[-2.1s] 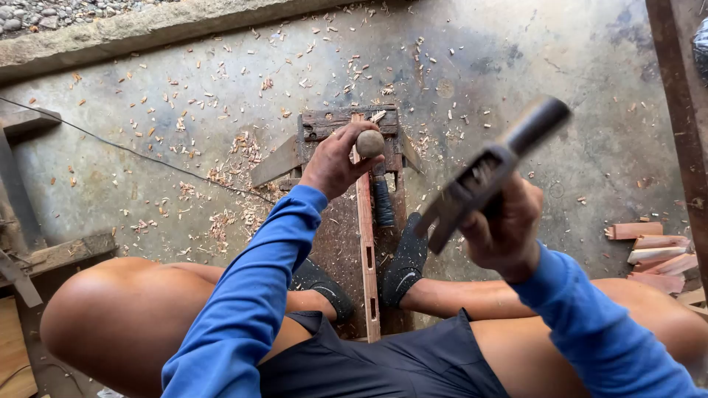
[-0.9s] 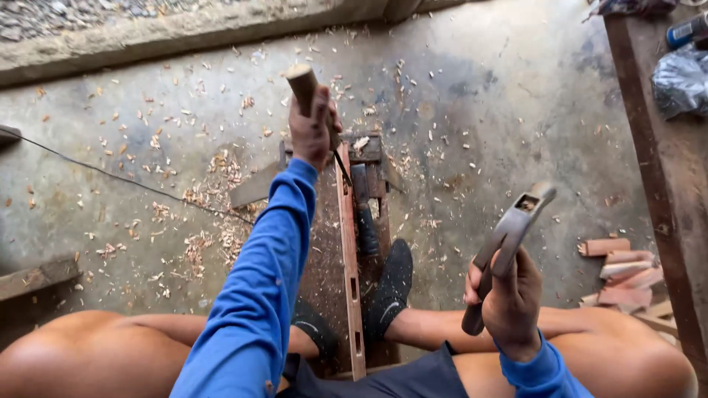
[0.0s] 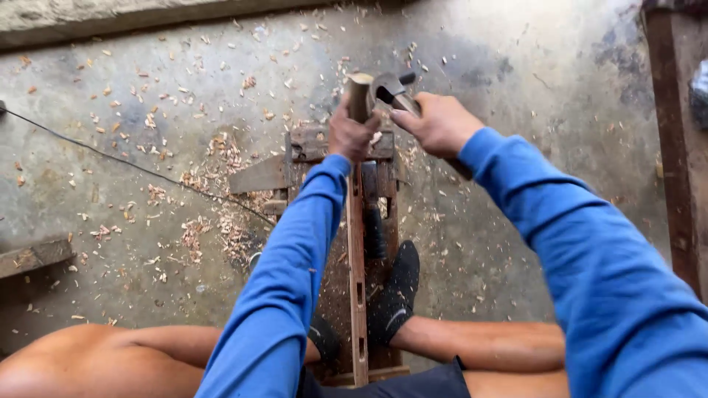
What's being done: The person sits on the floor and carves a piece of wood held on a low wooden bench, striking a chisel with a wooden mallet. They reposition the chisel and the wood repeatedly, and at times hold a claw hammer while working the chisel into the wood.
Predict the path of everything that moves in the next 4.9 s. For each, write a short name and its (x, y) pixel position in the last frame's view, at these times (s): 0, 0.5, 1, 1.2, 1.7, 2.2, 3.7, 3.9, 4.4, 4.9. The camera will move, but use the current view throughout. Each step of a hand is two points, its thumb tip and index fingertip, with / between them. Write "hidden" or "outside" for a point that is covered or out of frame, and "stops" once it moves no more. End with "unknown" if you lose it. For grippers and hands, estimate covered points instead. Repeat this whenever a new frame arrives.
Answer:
claw hammer: (412, 111) (411, 84) (442, 68) (435, 45) (424, 52) (380, 86) (518, 263) (452, 199) (487, 314) (486, 314)
chisel with light wooden handle: (357, 119) (359, 137) (351, 123) (346, 123) (350, 118) (352, 114) (365, 176) (366, 177) (372, 227) (347, 224)
left hand: (379, 112)/(360, 90) (382, 138)/(376, 131) (373, 111)/(362, 105) (368, 109)/(358, 101) (369, 108)/(358, 101) (371, 116)/(360, 108) (385, 171)/(379, 158) (389, 171)/(380, 150) (399, 217)/(389, 213) (372, 243)/(370, 245)
right hand: (395, 104)/(416, 110) (393, 84)/(410, 97) (421, 67)/(432, 83) (410, 47)/(427, 58) (394, 13)/(412, 56) (379, 68)/(392, 71) (502, 300)/(504, 296) (429, 232)/(432, 209) (473, 321)/(465, 321) (478, 322)/(466, 317)

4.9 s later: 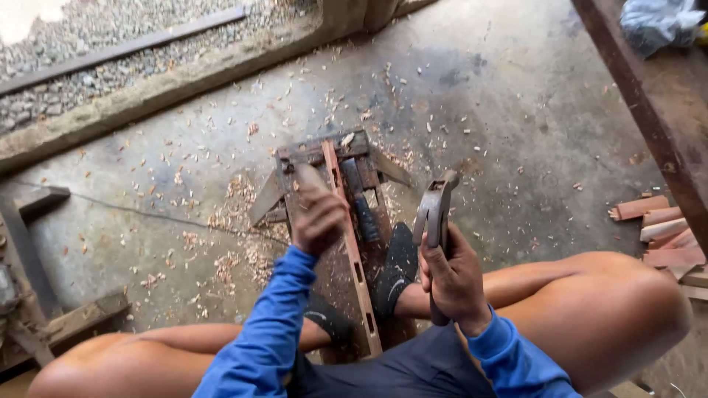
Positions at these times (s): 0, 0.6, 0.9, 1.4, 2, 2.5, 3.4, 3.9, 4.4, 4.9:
claw hammer: (436, 234) (427, 235) (416, 226) (315, 178) (435, 227) (428, 219) (387, 250) (377, 301) (384, 244) (411, 231)
chisel with light wooden handle: (317, 197) (306, 208) (308, 188) (313, 188) (354, 230) (301, 198) (345, 221) (344, 231) (346, 217) (328, 137)
left hand: (345, 211)/(342, 211) (327, 188)/(315, 189) (331, 178)/(321, 178) (334, 181)/(325, 163) (367, 257)/(371, 250) (321, 176)/(302, 173) (363, 231)/(361, 223) (355, 236)/(357, 228) (359, 239)/(362, 229) (353, 134)/(339, 122)
right hand: (427, 240)/(423, 244) (417, 234)/(413, 239) (403, 235)/(404, 239) (320, 202)/(343, 186) (424, 245)/(433, 248) (418, 236)/(419, 239) (396, 262)/(398, 242) (387, 313)/(383, 289) (391, 247)/(392, 235) (404, 251)/(422, 240)

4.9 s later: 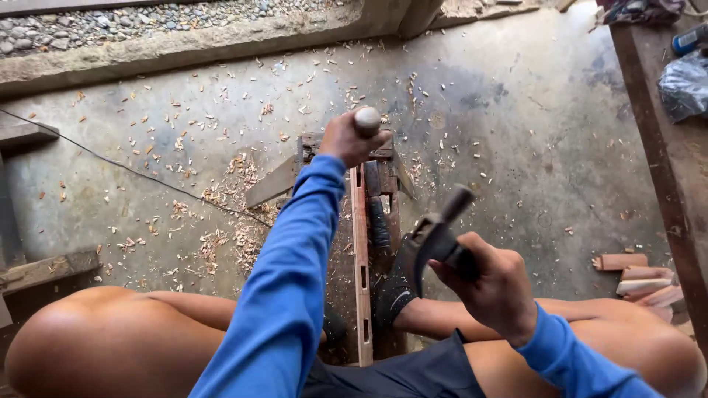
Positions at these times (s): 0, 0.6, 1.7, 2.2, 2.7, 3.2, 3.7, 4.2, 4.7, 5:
claw hammer: (445, 245) (469, 222) (448, 207) (584, 239) (578, 229) (543, 230) (543, 231) (536, 238) (493, 230) (462, 221)
chisel with light wooden handle: (363, 133) (353, 141) (346, 211) (352, 75) outside outside outside (473, 33) (389, 89) (326, 94)
left hand: (389, 135)/(376, 120) (382, 144)/(368, 134) (386, 233)/(381, 223) (361, 100)/(355, 100) (320, 89)/(314, 91) (371, 101)/(360, 98) (401, 121)/(387, 111) (396, 142)/(381, 120) (366, 155)/(353, 144) (367, 156)/(355, 147)
right hand: (434, 264)/(454, 256) (455, 240)/(468, 246) (440, 226)/(448, 231) (573, 256)/(536, 257) (581, 248)/(541, 256) (550, 235)/(516, 245) (545, 243)/(514, 246) (535, 259)/(508, 249) (490, 246)/(476, 251) (453, 241)/(453, 243)

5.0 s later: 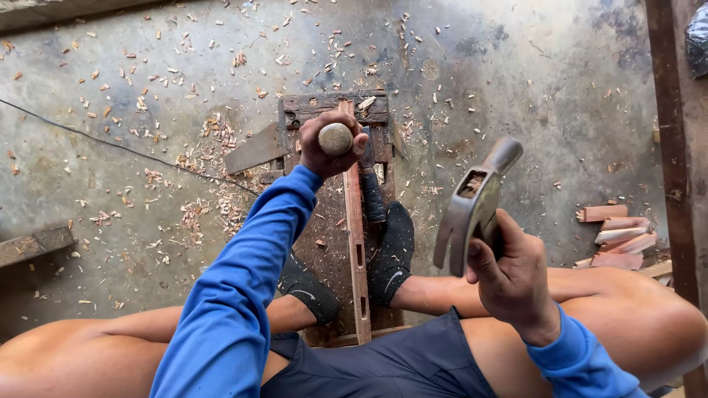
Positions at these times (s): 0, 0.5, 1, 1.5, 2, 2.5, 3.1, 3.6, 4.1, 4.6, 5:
claw hammer: (479, 216) (371, 172) (440, 202) (562, 252) (578, 247) (583, 259) (551, 247) (526, 246) (399, 130) (397, 153) (501, 236)
chisel with light wooden handle: (338, 146) (314, 154) (315, 107) (331, 174) (367, 171) (371, 219) stops
wide chisel with black handle: (371, 185) (371, 185) (371, 185) (371, 185) (371, 185) (388, 174) (364, 104) (372, 116) (365, 122) (358, 142) (375, 106)
left hand: (366, 134)/(352, 123) (368, 139)/(350, 121) (357, 71)/(343, 75) (320, 136)/(301, 140) (342, 155)/(319, 143) (394, 194)/(408, 178) (390, 98)/(372, 80) (403, 114)/(383, 93) (390, 129)/(376, 96) (389, 140)/(372, 106) (412, 105)/(387, 81)
right hand: (470, 241)/(468, 238) (373, 195)/(405, 179) (427, 229)/(450, 221) (557, 261)/(537, 262) (571, 269)/(542, 260) (579, 280)/(552, 276) (550, 268)/(523, 266) (526, 261)/(501, 254) (389, 160)/(409, 153) (392, 174)/(407, 176) (492, 244)/(473, 251)

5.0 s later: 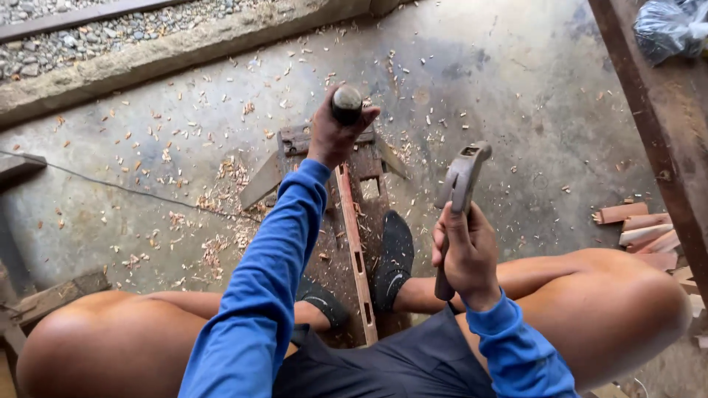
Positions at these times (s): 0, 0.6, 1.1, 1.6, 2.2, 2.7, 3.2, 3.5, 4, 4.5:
claw hammer: (459, 205) (433, 136) (359, 139) (359, 145) (457, 221) (432, 219) (422, 212) (409, 172) (377, 142) (434, 189)
wide chisel with black handle: (344, 115) (347, 128) (326, 143) (331, 132) (309, 118) (299, 129) (306, 137) (322, 144) (333, 150) (328, 124)
left hand: (376, 111)/(355, 96) (374, 123)/(357, 111) (355, 131)/(346, 112) (351, 126)/(340, 107) (304, 101)/(288, 88) (320, 118)/(311, 116) (326, 121)/(314, 122) (339, 126)/(325, 125) (346, 143)/(335, 130) (358, 118)/(342, 106)
right hand: (450, 210)/(440, 224) (423, 158)/(412, 154) (364, 148)/(378, 142) (357, 162)/(379, 164) (461, 204)/(446, 221) (434, 206)/(423, 221) (422, 203)/(413, 219) (401, 188)/(400, 193) (349, 170)/(365, 165) (428, 208)/(427, 211)

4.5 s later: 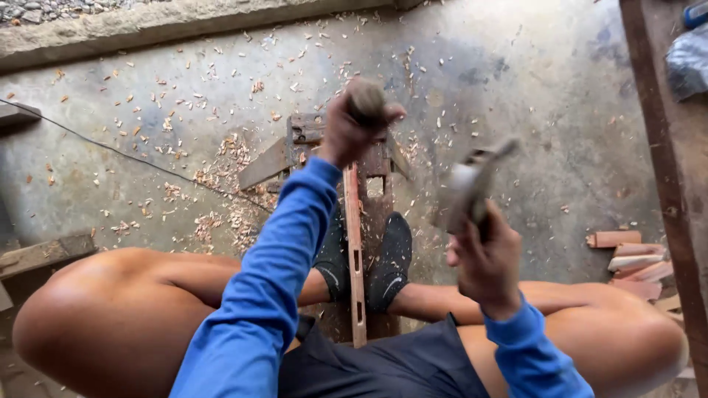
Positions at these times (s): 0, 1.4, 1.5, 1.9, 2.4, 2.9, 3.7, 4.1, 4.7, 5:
claw hammer: (473, 197) (479, 213) (472, 216) (465, 220) (465, 220) (456, 213) (458, 144) (445, 99) (438, 18) (412, 32)
chisel with light wooden handle: hidden (313, 129) (312, 116) (325, 90) (327, 92) (334, 105) (357, 132) (365, 122) (360, 103) (357, 107)
wide chisel with black handle: (364, 113) (383, 209) stops
left hand: (398, 112)/(383, 97) (299, 98)/(307, 100) (303, 85)/(308, 86) (322, 82)/(324, 73) (353, 94)/(323, 80) (360, 98)/(348, 93) (381, 123)/(369, 113) (387, 111)/(376, 102) (378, 95)/(366, 85) (373, 100)/(360, 97)
right hand: (466, 216)/(459, 218) (478, 216)/(467, 228) (472, 218)/(461, 230) (466, 221)/(453, 235) (465, 221)/(453, 237) (458, 214)/(447, 228) (444, 149)/(440, 159) (435, 120)/(431, 131) (421, 28)/(416, 35) (382, 16)/(396, 38)

